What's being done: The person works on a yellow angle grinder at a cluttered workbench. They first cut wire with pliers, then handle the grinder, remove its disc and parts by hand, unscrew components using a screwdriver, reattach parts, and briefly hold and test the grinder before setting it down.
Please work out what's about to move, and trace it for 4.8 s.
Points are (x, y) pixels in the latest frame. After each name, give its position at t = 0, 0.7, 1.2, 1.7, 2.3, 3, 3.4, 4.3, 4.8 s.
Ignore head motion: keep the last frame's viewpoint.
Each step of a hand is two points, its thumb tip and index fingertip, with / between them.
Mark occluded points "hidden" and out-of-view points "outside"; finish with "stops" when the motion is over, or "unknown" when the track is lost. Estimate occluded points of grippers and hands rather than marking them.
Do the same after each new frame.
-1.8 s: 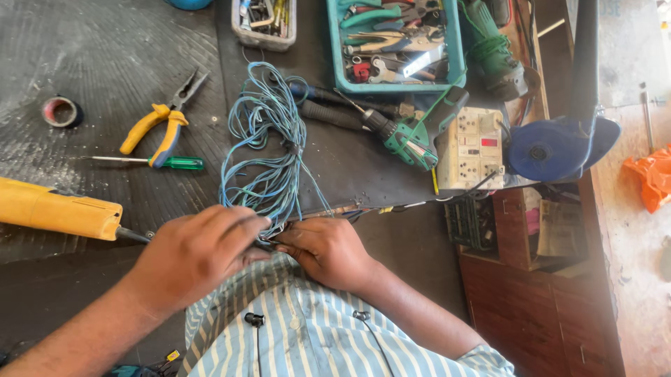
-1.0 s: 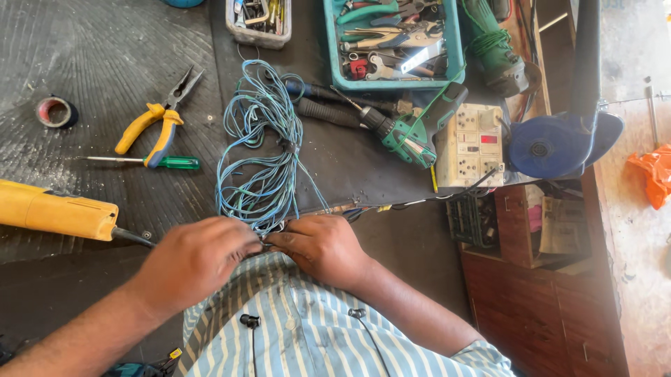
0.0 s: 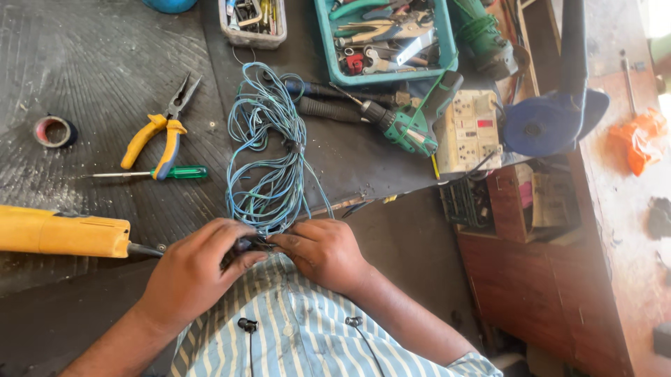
yellow angle grinder: (47, 230) (47, 230) (47, 230) (47, 230) (47, 230) (47, 230) (47, 230) (122, 191) (130, 194)
bundle of blue wire: (267, 150) (247, 146) (229, 153) (219, 151) (244, 133) (251, 121) (256, 133) (379, 170) (393, 172)
left hand: (256, 258)/(245, 240) (229, 245)/(229, 231) (210, 254)/(204, 244) (185, 242)/(173, 232) (235, 214)/(249, 204) (233, 200)/(235, 193) (192, 217)/(191, 187) (162, 175)/(136, 163) unknown
right hand: (284, 250)/(272, 238) (241, 248)/(243, 238) (220, 253)/(225, 244) (252, 235)/(257, 230) (267, 224)/(270, 221) (258, 212)/(262, 209) (294, 191)/(295, 194) (488, 97)/(492, 99) (488, 97)/(492, 98)

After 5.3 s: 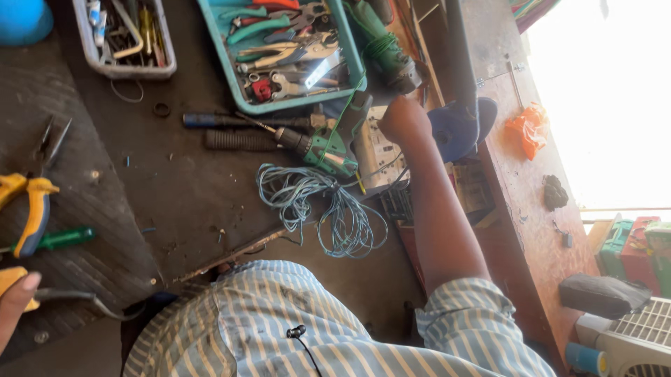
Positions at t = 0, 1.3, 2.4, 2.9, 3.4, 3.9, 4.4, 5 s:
yellow angle grinder: (13, 285) outside outside outside outside outside outside outside
bundle of blue wire: (321, 206) (337, 190) (329, 194) (271, 194) (210, 154) (196, 164) stops
left hand: (73, 276)/(40, 269) outside (59, 269)/(2, 246) (225, 251)/(174, 196) (77, 311)/(54, 294) outside outside outside
right hand: (388, 121)/(393, 117) (375, 114)/(384, 109) (381, 113)/(388, 108) (258, 49)/(256, 39) (227, 206)/(196, 211) (13, 349)/outside outside outside

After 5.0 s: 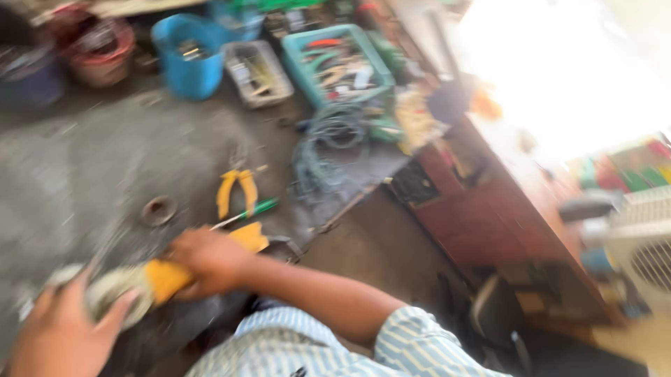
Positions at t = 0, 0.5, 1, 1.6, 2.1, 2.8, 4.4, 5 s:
yellow angle grinder: (173, 274) (211, 218) (258, 222) (284, 238) (303, 220) (275, 234) (263, 243) (295, 218)
worn grinding disc: (117, 295) hidden hidden (295, 242) (314, 222) hidden hidden (298, 205)
flat silver pin spanner: (363, 78) (363, 78) (363, 78) (363, 78) (363, 78) (363, 78) (362, 80) (241, 181)
left hand: (133, 290)/(99, 265) (199, 223)/(189, 206) (211, 238)/(205, 221) (270, 271)/(268, 237) (310, 244)/(306, 200) (261, 237)/(263, 213) (251, 241)/(250, 220) (302, 244)/(273, 192)
right hand: (180, 299)/(160, 260) (231, 243)/(214, 185) (291, 240)/(282, 180) (306, 258)/(312, 203) (313, 246)/(325, 190) (313, 220)/(316, 196) (357, 84)/(369, 73) (318, 152)/(315, 146)

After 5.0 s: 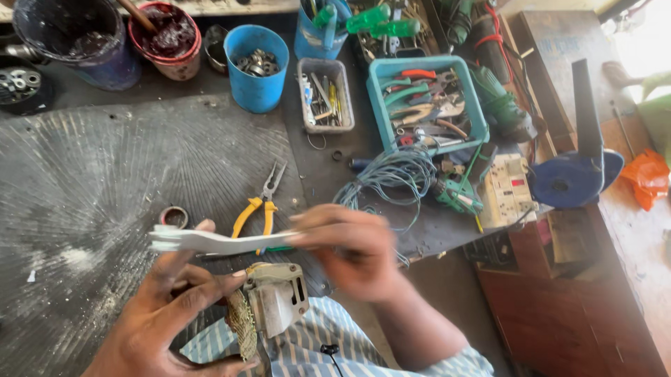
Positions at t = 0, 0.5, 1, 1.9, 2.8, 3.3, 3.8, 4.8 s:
yellow angle grinder: (275, 298) (266, 307) (254, 291) (260, 261) (255, 260) (253, 250) (258, 253) (237, 277)
worn grinding disc: (241, 325) (238, 328) (234, 306) (276, 237) (279, 233) (239, 250) (229, 257) (296, 231)
flat silver pin spanner: (220, 243) (150, 304) (143, 289) (241, 264) (242, 232) (227, 250) (231, 259) (102, 296)
metal disc lock nut: hidden hidden hidden (267, 238) (271, 236) (224, 255) (214, 258) (296, 229)
left hand: (245, 360)/(236, 281) (244, 369)/(232, 283) (235, 358)/(207, 263) (224, 290)/(200, 234) (231, 247)/(238, 233) (228, 273)/(206, 231) (219, 260)/(213, 249) (207, 356)/(177, 269)
right hand: (314, 245)/(304, 243) (301, 296)/(247, 277) (265, 339)/(279, 258) (282, 279)/(306, 216) (286, 268)/(303, 209) (264, 281)/(283, 221) (245, 283)/(279, 233) (293, 265)/(288, 223)

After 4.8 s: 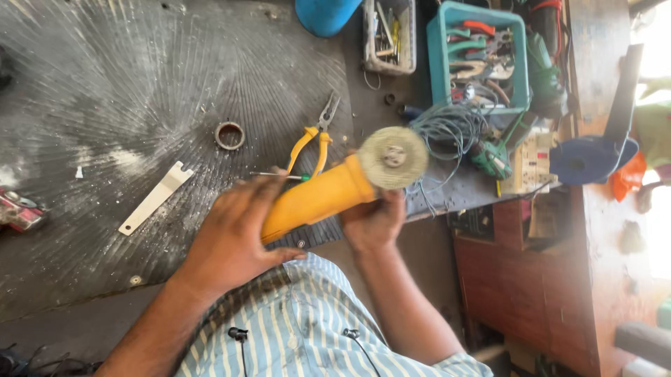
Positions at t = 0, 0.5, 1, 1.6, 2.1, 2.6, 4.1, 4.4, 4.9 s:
yellow angle grinder: (327, 194) (264, 221) (233, 232) (232, 229) (242, 225) (290, 214) (278, 218) (271, 222) (266, 228)
worn grinding disc: (393, 158) (316, 212) (308, 213) (306, 216) (307, 206) (273, 98) stops
green-handled screwdriver: (294, 177) (294, 177) (294, 177) (294, 177) (294, 177) (294, 177) (307, 179) (318, 188) (329, 190)
metal disc lock nut: (393, 156) (317, 212) (310, 213) (308, 216) (307, 203) (273, 96) stops
small round metal flange washer: hidden hidden hidden hidden hidden (316, 213) (286, 112) stops
left hand: (295, 261)/(273, 178) (255, 257)/(261, 204) (317, 246)/(315, 206) (319, 241)/(324, 205) (325, 213)/(320, 203) (324, 131)/(317, 104) (230, 246)/(229, 200) (232, 254)/(224, 201) (218, 259)/(216, 211)
right hand: (388, 189)/(371, 152) (341, 242)/(342, 221) (338, 232)/(329, 222) (334, 228)/(331, 216) (344, 212)/(334, 198) (332, 224)/(332, 203) (335, 175)/(345, 165) (346, 197)/(347, 180) (345, 208)/(342, 188)

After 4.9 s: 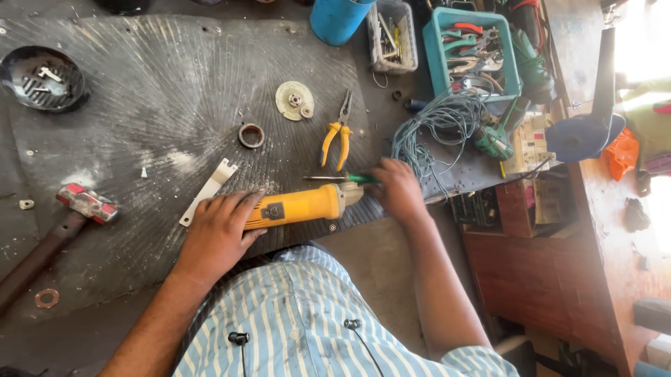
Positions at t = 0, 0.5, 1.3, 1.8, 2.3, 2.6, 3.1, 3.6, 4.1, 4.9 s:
yellow angle grinder: (304, 205) (297, 207) (317, 203) (316, 203) (328, 205) (331, 197) (331, 195) (327, 196) (326, 201) (297, 210)
green-handled screwdriver: (349, 178) (329, 201) (271, 212) (269, 214) (266, 216) (265, 218) (254, 205) (275, 189) (263, 202) (171, 165)
left hand: (264, 236)/(261, 192) (284, 228)/(285, 195) (258, 218)/(264, 212) (263, 232)/(261, 181) (289, 250)/(317, 223) (305, 214)/(283, 191) (306, 208)/(276, 186) (296, 202)/(275, 190) (299, 214)/(288, 197) (202, 185)/(202, 187)
right hand: (369, 187)/(365, 169) (337, 196)/(328, 186) (276, 220)/(270, 209) (287, 218)/(289, 219) (274, 252)/(257, 218) (276, 224)/(281, 205) (282, 212)/(281, 199) (279, 213)/(275, 199) (286, 214)/(286, 204) (274, 208)/(273, 199)

